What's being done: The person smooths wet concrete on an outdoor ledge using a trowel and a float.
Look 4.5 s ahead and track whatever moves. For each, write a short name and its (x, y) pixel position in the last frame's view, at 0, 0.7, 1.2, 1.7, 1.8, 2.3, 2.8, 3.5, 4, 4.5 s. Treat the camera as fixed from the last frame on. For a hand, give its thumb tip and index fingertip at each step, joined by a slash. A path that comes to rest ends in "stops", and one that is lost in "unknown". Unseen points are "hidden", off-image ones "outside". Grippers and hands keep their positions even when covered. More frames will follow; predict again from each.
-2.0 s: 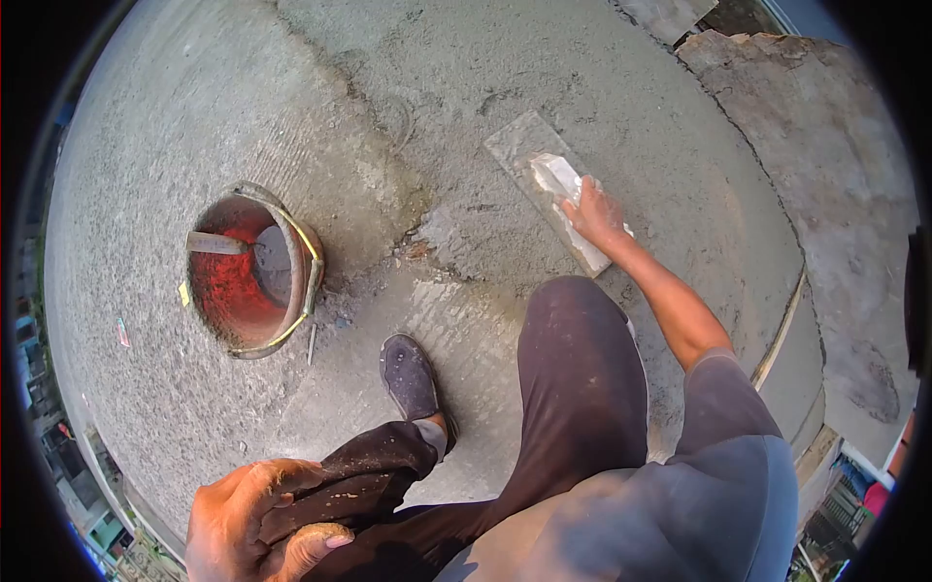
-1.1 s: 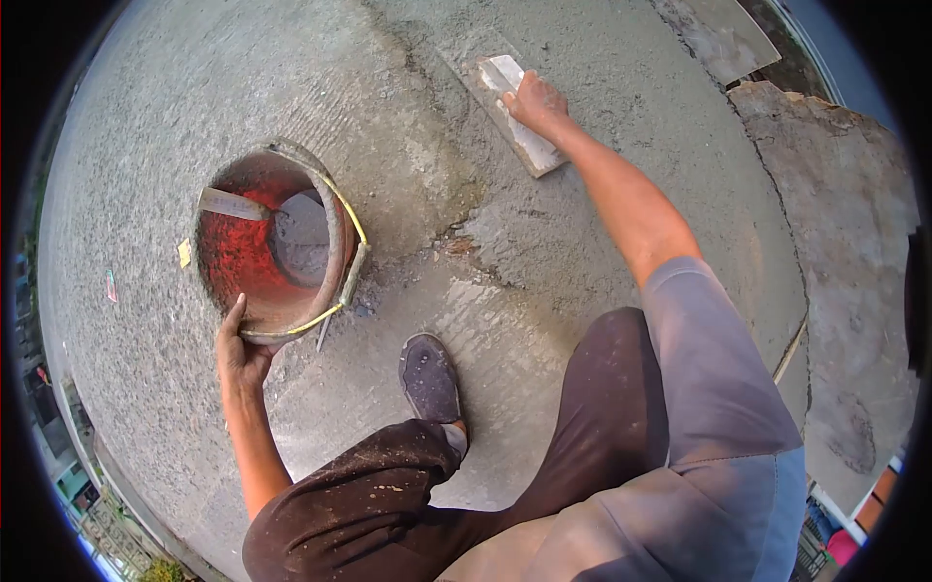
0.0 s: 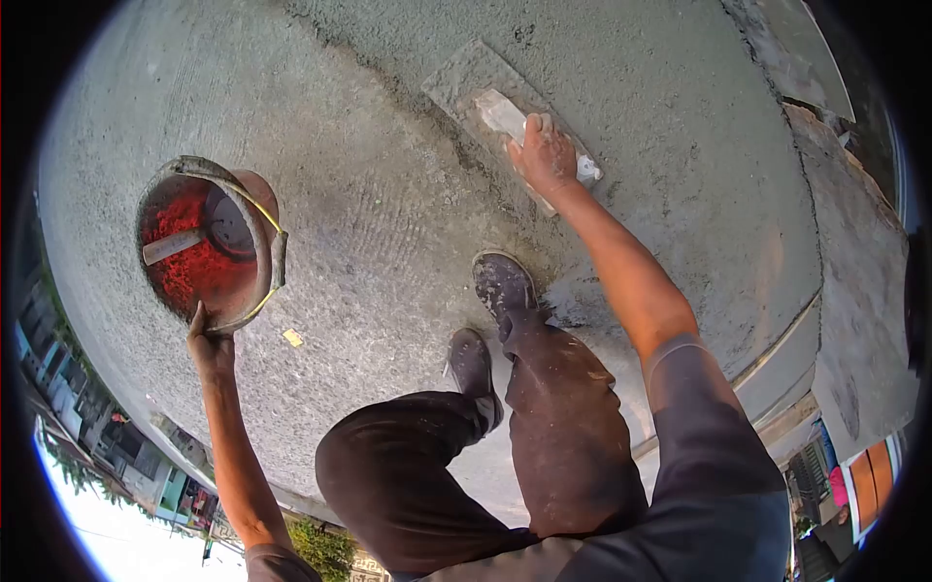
concrete float with white handle: (510, 124) outside (572, 33) (619, 187) (666, 234) (594, 46) (736, 199) (663, 82) (440, 57) (564, 60)
red bucket with a trowel in it: (211, 247) (217, 133) (216, 129) (216, 126) (217, 127) (217, 126) (219, 122) (216, 132) (207, 137) (120, 175)
left hand: (199, 307)/(205, 297) (189, 182)/(200, 172) (191, 178)/(202, 168) (191, 177)/(204, 168) (191, 177)/(203, 169) (190, 176)/(204, 168) (193, 174)/(205, 166) (190, 177)/(201, 167) (178, 187)/(189, 176) (106, 226)/(117, 218)
right hand: (515, 145)/(534, 128) outside (572, 43)/(599, 44) (611, 204)/(631, 218) (663, 234)/(670, 254) (583, 53)/(608, 48) (739, 189)/(747, 210) (665, 76)/(689, 91) (452, 75)/(469, 54) (551, 59)/(592, 74)

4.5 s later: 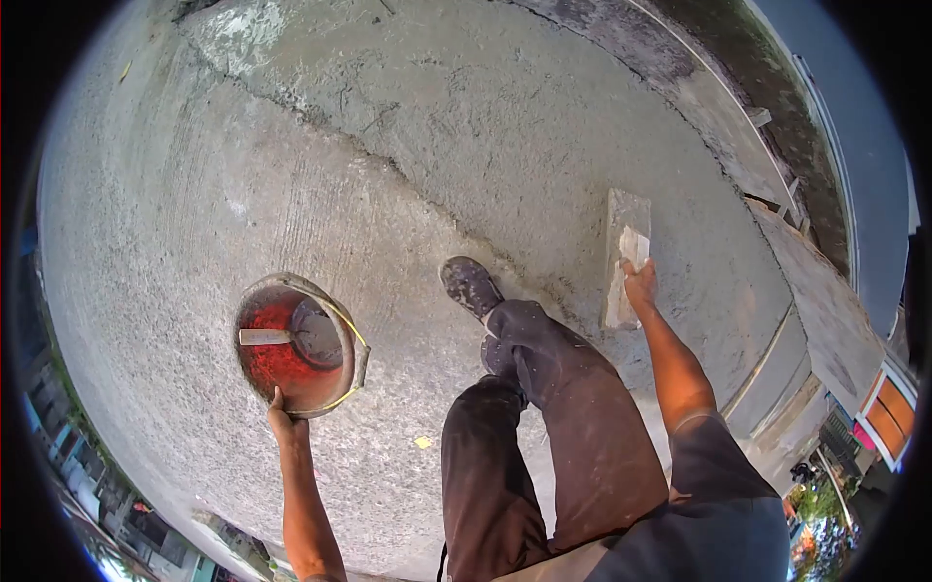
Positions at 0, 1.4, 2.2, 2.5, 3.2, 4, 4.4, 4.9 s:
concrete float with white handle: (628, 258) (467, 131) (387, 111) (425, 152) (490, 150) (494, 122) (407, 147) (514, 76)
red bucket with a trowel in it: (299, 345) (218, 180) (220, 164) stops
left hand: (276, 387)/(284, 378) (197, 213)/(206, 207) (197, 198)/(206, 193) stops
right hand: (623, 262)/(641, 262) (472, 150)/(492, 140) (394, 121)/(404, 108) (464, 177)/(475, 163) (493, 171)/(514, 166) (492, 139)/(513, 136) (419, 165)/(421, 155) (515, 72)/(537, 71)

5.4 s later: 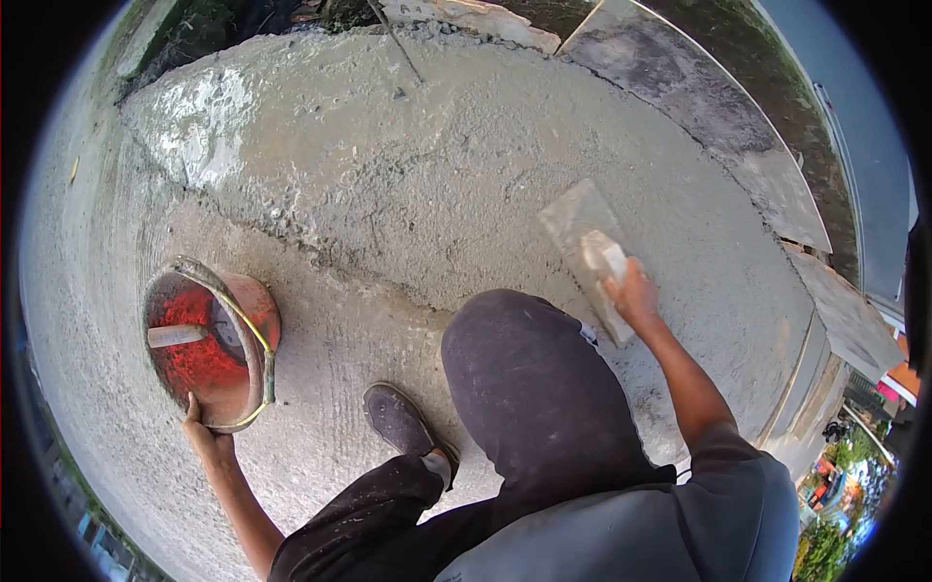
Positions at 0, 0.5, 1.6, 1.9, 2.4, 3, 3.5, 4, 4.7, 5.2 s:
concrete float with white handle: (597, 259) (429, 213) (666, 276) (564, 129) (585, 221) (418, 285) (354, 238) (479, 258) (459, 200) (500, 220)
right hand: (605, 279)/(625, 269) (439, 231)/(449, 207) (664, 277)/(677, 278) (565, 127)/(584, 112) (593, 236)/(611, 221) (436, 301)/(427, 271) (351, 244)/(356, 217) (512, 282)/(519, 260) (469, 214)/(488, 194) (519, 240)/(539, 224)

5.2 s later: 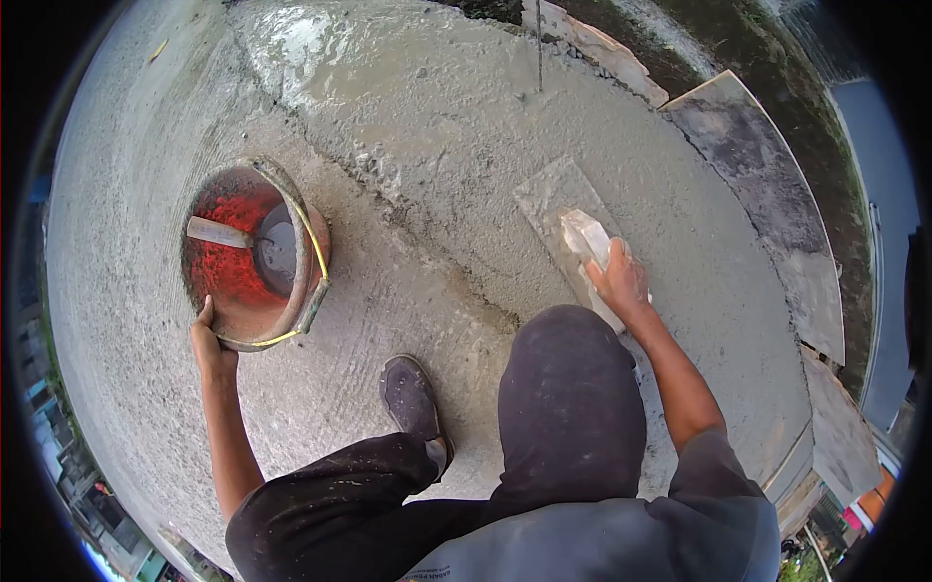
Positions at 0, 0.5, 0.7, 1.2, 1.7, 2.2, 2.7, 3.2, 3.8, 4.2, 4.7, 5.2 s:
concrete float with white handle: (578, 239) (501, 129) (491, 191) (493, 121) (500, 154) (421, 144) (495, 116) (483, 269) (508, 201) (432, 95) (516, 203) (556, 270)
right hand: (589, 262)/(611, 254) (495, 126)/(517, 110) (502, 196)/(521, 177) (489, 122)/(511, 107) (504, 150)/(524, 133) (417, 140)/(436, 121) (480, 100)/(510, 91) (506, 285)/(514, 260) (504, 201)/(530, 187) (417, 85)/(439, 70) (531, 210)/(551, 192) (578, 288)/(591, 264)

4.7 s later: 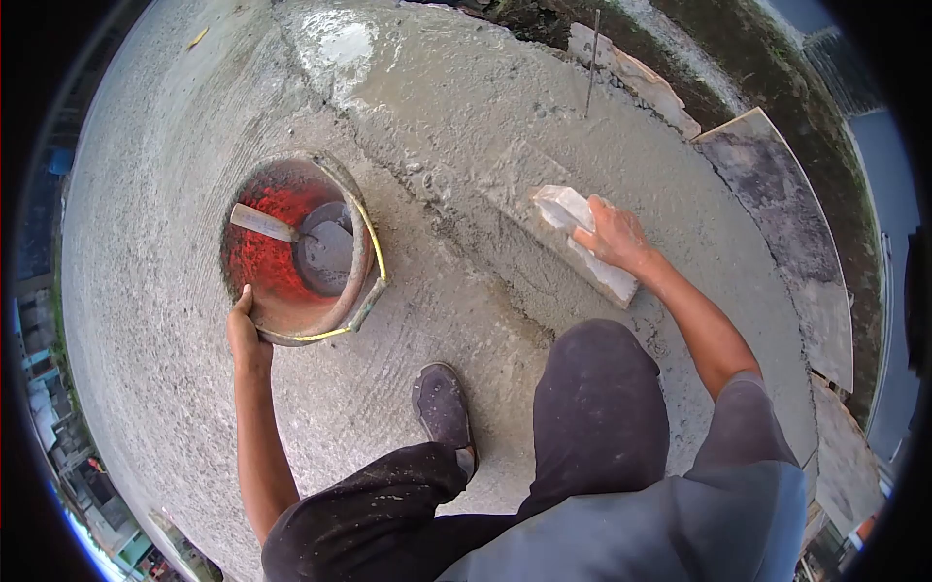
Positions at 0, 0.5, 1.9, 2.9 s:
concrete float with white handle: (564, 223) (595, 289) (654, 264) (489, 166)
red bucket with a trowel in it: (300, 249) (299, 250) (298, 246) (94, 262)
left hand: (247, 290)/(261, 283) (248, 285)/(265, 277) (248, 286)/(261, 281) (62, 301)/(74, 297)
right hand: (577, 231)/(595, 215) (614, 308)/(627, 286) (654, 290)/(674, 286) (483, 147)/(529, 160)

